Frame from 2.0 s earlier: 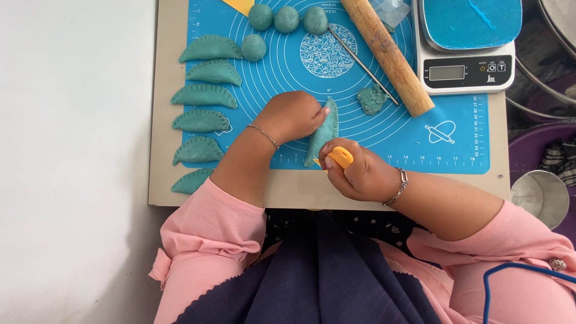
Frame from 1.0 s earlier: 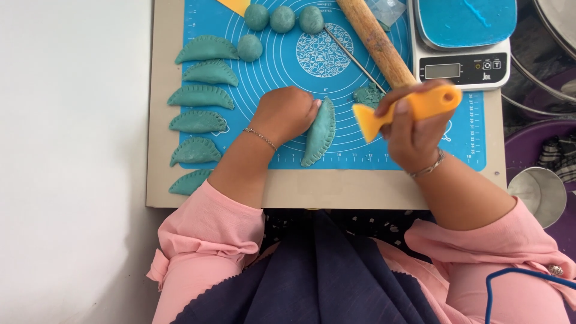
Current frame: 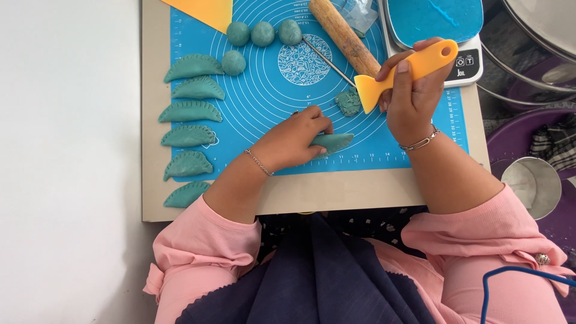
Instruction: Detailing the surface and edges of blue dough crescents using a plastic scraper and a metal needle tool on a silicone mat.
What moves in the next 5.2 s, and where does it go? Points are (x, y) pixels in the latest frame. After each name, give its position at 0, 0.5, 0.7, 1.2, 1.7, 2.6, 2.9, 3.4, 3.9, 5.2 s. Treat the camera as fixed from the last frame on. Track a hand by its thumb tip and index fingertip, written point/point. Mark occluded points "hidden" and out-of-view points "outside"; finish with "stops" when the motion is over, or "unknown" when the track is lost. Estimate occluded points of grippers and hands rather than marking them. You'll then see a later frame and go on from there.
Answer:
blue dough crescent: (325, 142) (316, 142) (314, 141) (317, 137) (318, 140) (313, 137) (312, 137) (314, 140) (312, 141) (309, 142)
yellow plastic scraper with handle: (403, 74) (404, 74) (399, 77) (366, 90) (354, 101) (363, 86) (382, 72) (370, 101) (359, 110) (355, 111)
left hand: (324, 153)/(330, 135) (319, 147)/(315, 129) (316, 111)/(289, 126) (322, 130)/(316, 121) (322, 121)/(325, 110) (311, 110)/(309, 113) (324, 123)/(318, 114) (322, 140)/(330, 123) (317, 138)/(323, 120) (316, 135)/(319, 119)
right hand: (406, 60)/(413, 50) (406, 61)/(412, 50) (401, 63)/(406, 51) (362, 85)/(365, 71) (346, 97)/(345, 85) (353, 82)/(357, 69) (375, 62)/(382, 42) (358, 92)/(365, 79) (348, 103)/(351, 91) (346, 105)/(350, 93)

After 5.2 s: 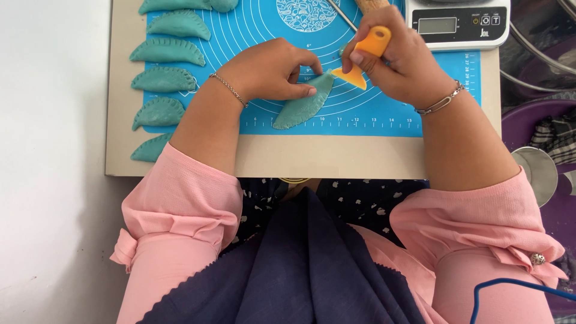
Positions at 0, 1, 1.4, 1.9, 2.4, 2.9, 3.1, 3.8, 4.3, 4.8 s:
yellow plastic scraper with handle: (363, 59) (362, 55) (356, 59) (359, 61) (361, 62) (354, 67) (351, 68) (347, 75) (353, 76) (352, 80)
right hand: (353, 52)/(360, 35) (350, 51)/(357, 29) (345, 54)/(350, 37) (348, 55)/(354, 37) (345, 57)/(350, 39) (341, 63)/(346, 46) (338, 65)/(342, 48) (334, 71)/(339, 53) (339, 71)/(347, 51) (338, 74)/(342, 56)

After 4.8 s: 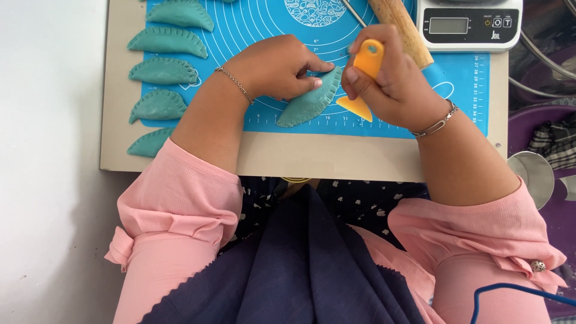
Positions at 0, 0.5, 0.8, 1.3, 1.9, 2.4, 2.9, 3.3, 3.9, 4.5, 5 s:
yellow plastic scraper with handle: (364, 78) (359, 77) (353, 82) (356, 79) (360, 80) (351, 86) (348, 90) (352, 90) (351, 96) (350, 102) (340, 112)
left hand: (318, 82)/(331, 69) (315, 83)/(330, 53) (316, 81)/(331, 47) (313, 80)/(330, 43) (311, 79)/(324, 35) (310, 80)/(322, 37) (308, 82)/(322, 42) (307, 82)/(322, 42) (306, 83)/(321, 45) (308, 86)/(325, 47) (307, 87)/(324, 50)
right hand: (349, 71)/(354, 53) (345, 74)/(354, 53) (341, 79)/(344, 60) (343, 77)/(350, 57) (345, 77)/(353, 58) (338, 84)/(339, 65) (335, 89)/(337, 69) (339, 88)/(346, 69) (336, 95)/(341, 75) (335, 98)/(339, 80) (327, 111)/(326, 92)

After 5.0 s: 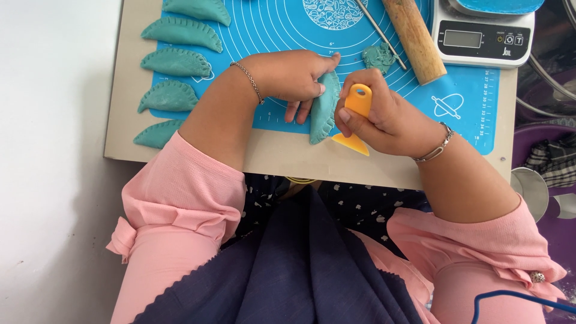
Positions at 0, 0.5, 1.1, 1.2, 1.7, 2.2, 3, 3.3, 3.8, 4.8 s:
blue dough crescent: (325, 107) (323, 108) (326, 110) (326, 110) (335, 103) (341, 101) (351, 103) (350, 91) (328, 59) (346, 39)
yellow plastic scraper with handle: (356, 117) (349, 116) (350, 125) (350, 128) (452, 36) (402, 99) (398, 124) stops
left hand: (322, 89)/(341, 55) (323, 90)/(340, 55) (320, 91)/(341, 56) (321, 92)/(341, 55) (336, 97)/(352, 52) (345, 105)/(341, 85) (350, 118)/(365, 100) (352, 90)/(361, 79) (356, 2)/(353, 54) (346, 13)/(343, 34)
right hand: (343, 115)/(343, 96) (338, 113)/(341, 95) (339, 122)/(341, 105) (337, 126)/(337, 112) (476, 12)/outside (386, 50)/(406, 61) (406, 25)/(420, 49) (400, 34)/(404, 35) stops

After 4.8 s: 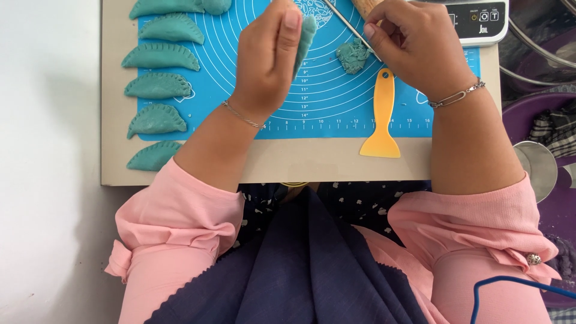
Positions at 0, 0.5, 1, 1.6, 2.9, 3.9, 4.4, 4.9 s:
blue dough crescent: (302, 43) (310, 85) (303, 82) (301, 81) (309, 54) (256, 104) (254, 108) (256, 111)
metal needle tool: (346, 22) (346, 22) (346, 22) (347, 5) (349, 99) (311, 49) (304, 24) (311, 81)
left hand: (295, 20)/(301, 38) (338, 53)/(311, 61) (312, 76)/(296, 60) (292, 93)/(310, 77) (309, 55)/(294, 52) (245, 118)/(240, 100) (245, 125)/(249, 92) (237, 133)/(257, 102)
right hand: (372, 26)/(371, 29) (370, 26)/(372, 29) (346, 35)/(345, 18) (359, 18)/(350, 1) (352, 124)/(383, 101) (323, 63)/(316, 53) (322, 55)/(303, 44) (314, 79)/(312, 79)

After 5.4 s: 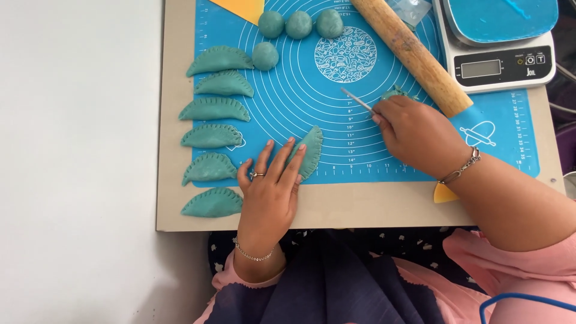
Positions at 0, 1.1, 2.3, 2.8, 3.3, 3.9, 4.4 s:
blue dough crescent: (308, 155) (312, 159) (314, 158) (314, 161) (314, 162) (313, 163) (312, 168)
metal needle tool: (381, 118) (391, 142) (395, 136) (384, 133) (387, 139) (391, 138) (389, 147)
left hand: (297, 175)/(304, 147) (279, 182)/(307, 151) (286, 179)/(307, 153) (297, 175)/(306, 155) (298, 175)/(306, 154) (300, 176)/(305, 156) (302, 178)/(305, 158)
right hand: (378, 119)/(377, 118) (370, 142)/(364, 140) (379, 134)/(359, 138) (373, 132)/(351, 133) (376, 138)/(353, 137) (377, 138)/(357, 137) (370, 150)/(351, 149)

